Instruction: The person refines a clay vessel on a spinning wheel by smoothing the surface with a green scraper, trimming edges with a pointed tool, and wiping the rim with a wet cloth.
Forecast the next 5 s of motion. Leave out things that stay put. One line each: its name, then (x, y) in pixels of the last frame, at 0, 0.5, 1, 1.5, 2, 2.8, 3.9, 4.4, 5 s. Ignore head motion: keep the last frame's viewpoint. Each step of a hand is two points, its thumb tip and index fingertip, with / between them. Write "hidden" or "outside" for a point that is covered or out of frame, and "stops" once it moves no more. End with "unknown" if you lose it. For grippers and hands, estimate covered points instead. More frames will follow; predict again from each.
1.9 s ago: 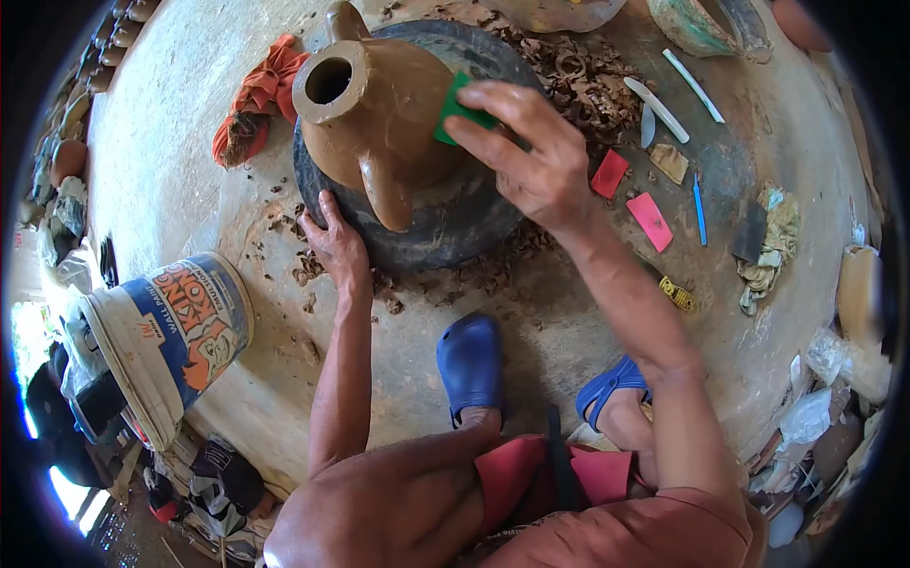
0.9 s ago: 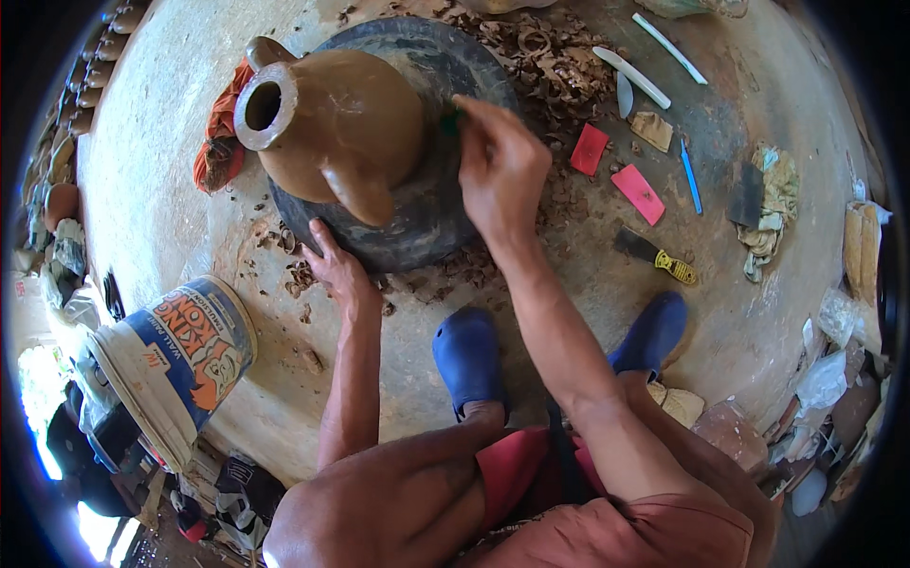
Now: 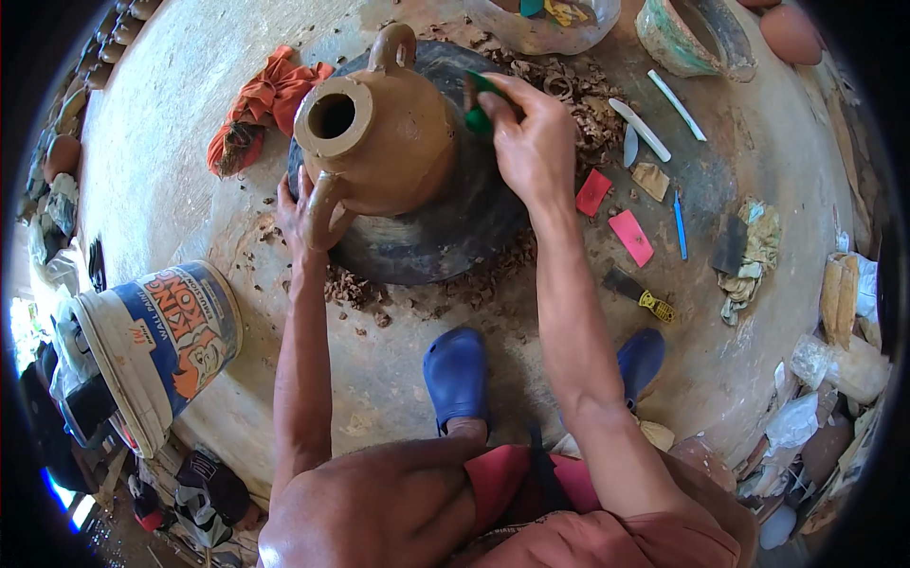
green plastic scraper: (479, 105) (469, 118) (466, 132) (458, 132) (432, 179) (453, 83) (482, 137) (474, 127) (445, 79)
left hand: (347, 210)/(324, 171) (314, 195)/(293, 180) (320, 198)/(294, 181) (315, 201)/(286, 181) (325, 204)/(293, 185) (328, 210)/(308, 193) (331, 215)/(318, 197) (317, 213)/(298, 189) (320, 197)/(299, 163)
right hand: (489, 95)/(483, 79) (494, 128)/(475, 110) (486, 146)/(469, 124) (474, 143)/(460, 121) (458, 188)/(435, 161) (478, 99)/(461, 72) (490, 121)/(485, 116) (481, 106)/(475, 103) (462, 77)/(440, 58)

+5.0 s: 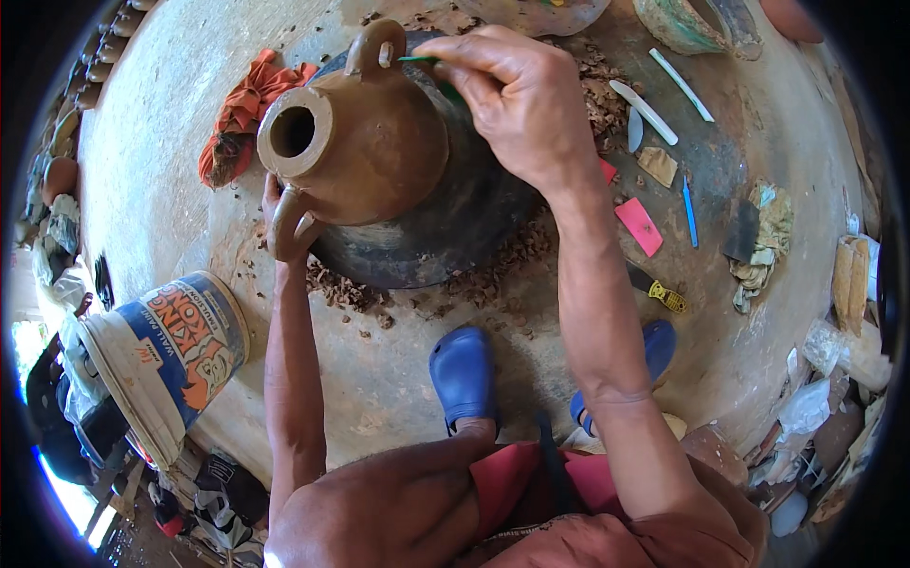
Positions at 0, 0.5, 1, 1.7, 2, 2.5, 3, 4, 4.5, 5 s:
green plastic scraper: (434, 74) (444, 148) (447, 181) (422, 162) (390, 122) (457, 156) (454, 188) (411, 130) (411, 121) (378, 84)
left hand: (323, 198)/(300, 164) (323, 207)/(299, 170) (330, 219)/(306, 193) (341, 212)/(313, 193) (324, 207)/(304, 208) (324, 216)/(306, 220) (336, 227)/(315, 231) (327, 203)/(311, 188) (316, 191)/(300, 165) (323, 203)/(313, 170)
right hand: (452, 70)/(427, 52) (472, 153)/(449, 137) (469, 174)/(457, 153) (445, 152)/(443, 133) (438, 134)/(398, 108) (471, 193)/(429, 173) (468, 207)/(434, 203) (439, 174)/(395, 162) (443, 151)/(402, 143) (433, 85)/(389, 72)

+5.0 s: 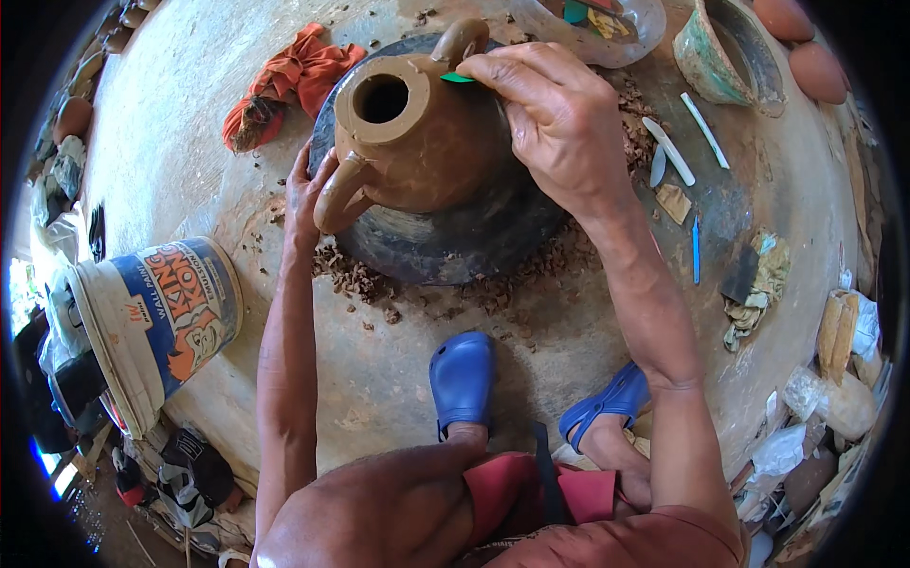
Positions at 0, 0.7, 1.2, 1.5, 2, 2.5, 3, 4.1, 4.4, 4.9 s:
green plastic scraper: (458, 77) (505, 120) (478, 90) (488, 203) (488, 169) (496, 108) (517, 122) (506, 175) (523, 179) (519, 153)
left hand: (351, 187)/(344, 152) (361, 200)/(356, 176) (353, 194)/(340, 180) (370, 208)/(339, 200) (368, 222)/(337, 217) (341, 215)/(324, 214) (352, 217)/(347, 216) (359, 225)/(360, 224) (367, 235)/(366, 234) (408, 247)/(398, 244)
right hand: (508, 91)/(475, 68) (519, 132)/(507, 111) (512, 112)/(496, 86) (494, 224)/(485, 203) (484, 203)/(470, 182) (519, 129)/(506, 105) (539, 129)/(530, 107) (516, 172)/(512, 152) (519, 184)/(520, 165) (527, 146)/(524, 122)

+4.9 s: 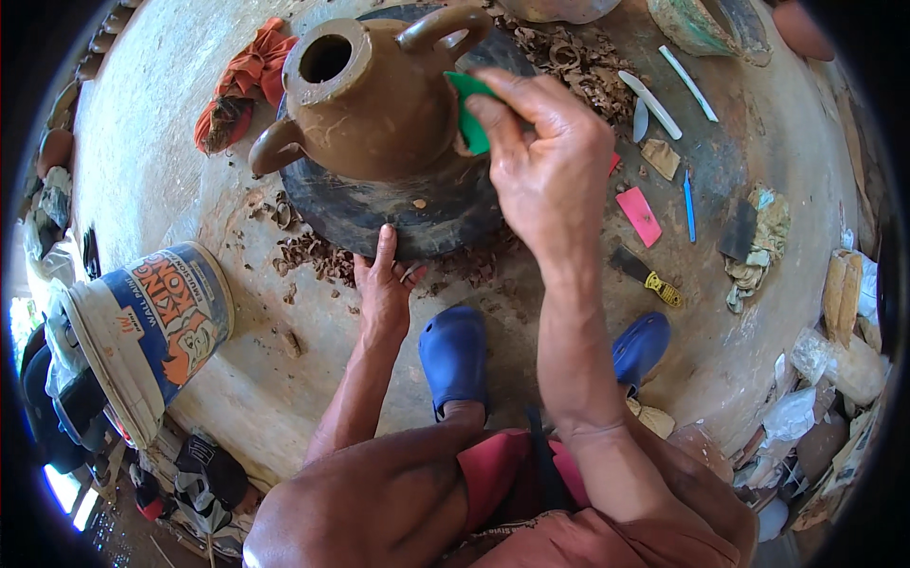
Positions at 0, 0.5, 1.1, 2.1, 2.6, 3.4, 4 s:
brown two-handled clay vessel: (374, 99) (378, 99) (376, 100) (365, 98) (354, 102) (354, 110) (342, 110)
green plastic scraper: (471, 111) (438, 52) (425, 53) (466, 46) (473, 94) (431, 28) (440, 55)
left hand: (380, 226)/(372, 225) (355, 223)/(350, 217) (378, 228)/(369, 223) (361, 220)/(366, 218) (324, 206)/(329, 197) (310, 198)/(316, 192) (298, 189)/(306, 178)
right hand: (479, 103)/(472, 78) (480, 68)/(457, 44) (453, 81)/(438, 50) (494, 67)/(472, 41) (484, 114)/(469, 87) (468, 44)/(446, 12) (480, 69)/(452, 49)

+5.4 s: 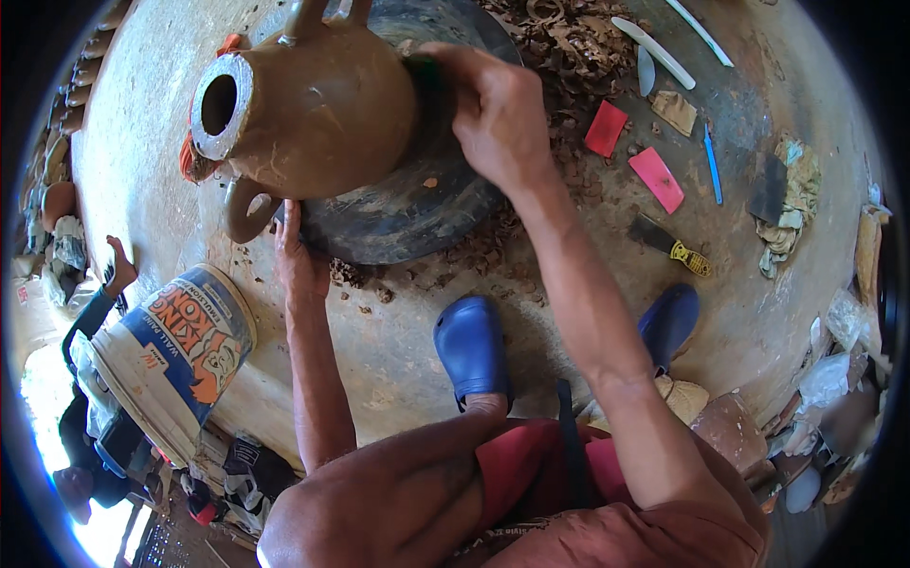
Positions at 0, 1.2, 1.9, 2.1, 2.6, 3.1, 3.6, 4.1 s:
brown two-handled clay vessel: (313, 111) (327, 111) (316, 102) (323, 110) (331, 100) (312, 109) (306, 106) (269, 122)
dark round pottery wheel: (388, 126) (398, 123) (391, 122) (397, 126) (397, 119) (387, 121) (392, 124) (362, 130)
green plastic scraper: (424, 68) (428, 114) (407, 124) (417, 131) (426, 141) (411, 156) (446, 158) (460, 148)
left hand: (289, 202)/(297, 188) (339, 227)/(363, 214) (270, 206)/(302, 193) (347, 230)/(381, 219) (299, 213)/(327, 197) (281, 215)/(310, 191) (302, 223)/(329, 212) (282, 176)/(293, 164)
right hand: (460, 80)/(421, 53) (463, 120)/(438, 92) (454, 118)/(429, 95) (455, 129)/(433, 103) (450, 129)/(433, 100) (438, 138)/(421, 111) (441, 144)/(428, 114) (423, 177)/(414, 142)

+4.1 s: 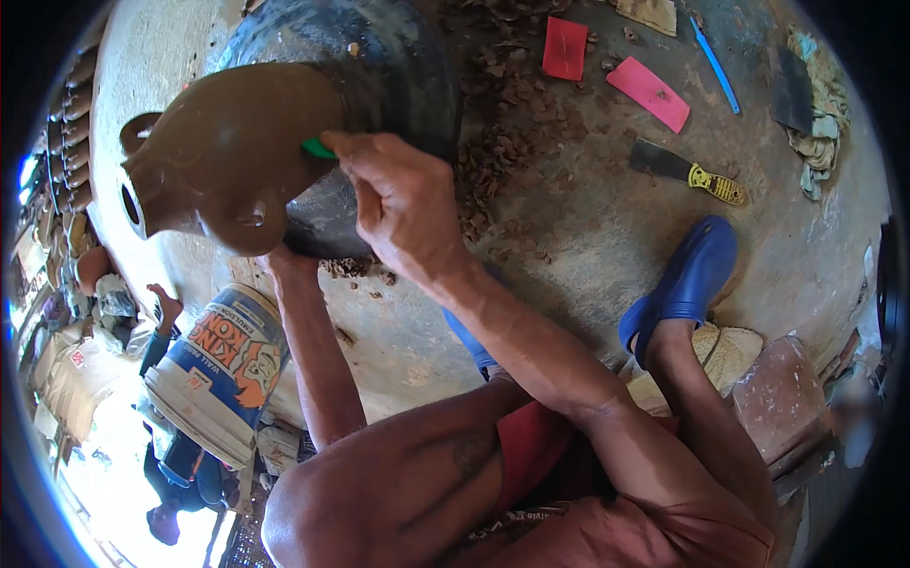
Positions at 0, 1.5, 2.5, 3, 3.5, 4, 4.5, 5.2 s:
brown two-handled clay vessel: (239, 149) (280, 123) (321, 113) (342, 88) (345, 86) (334, 84) stops
dark round pottery wheel: (330, 125) (348, 110) (365, 108) (362, 99) (362, 99) (352, 106) (341, 111) (345, 111)
green plastic scraper: (318, 148) (677, 30) (664, 28) (655, 27) stops
translucent white plastic scraper: outside outside outside outside (236, 41) (234, 120) (280, 42) (192, 85)
left hand: (264, 193)/(276, 176) (274, 194)/(258, 187) (241, 168)/(248, 159) (242, 142)/(249, 137) (246, 152)/(255, 151) (257, 173)/(268, 173) (276, 200)/(283, 203) (313, 224)/(318, 220)
right hand: (362, 165)/(334, 136) (698, 33)/(698, 15) outside (273, 60)/(278, 59) (232, 30)/(243, 31) (228, 105)/(240, 95) (274, 27)/(285, 25) (185, 64)/(195, 55)

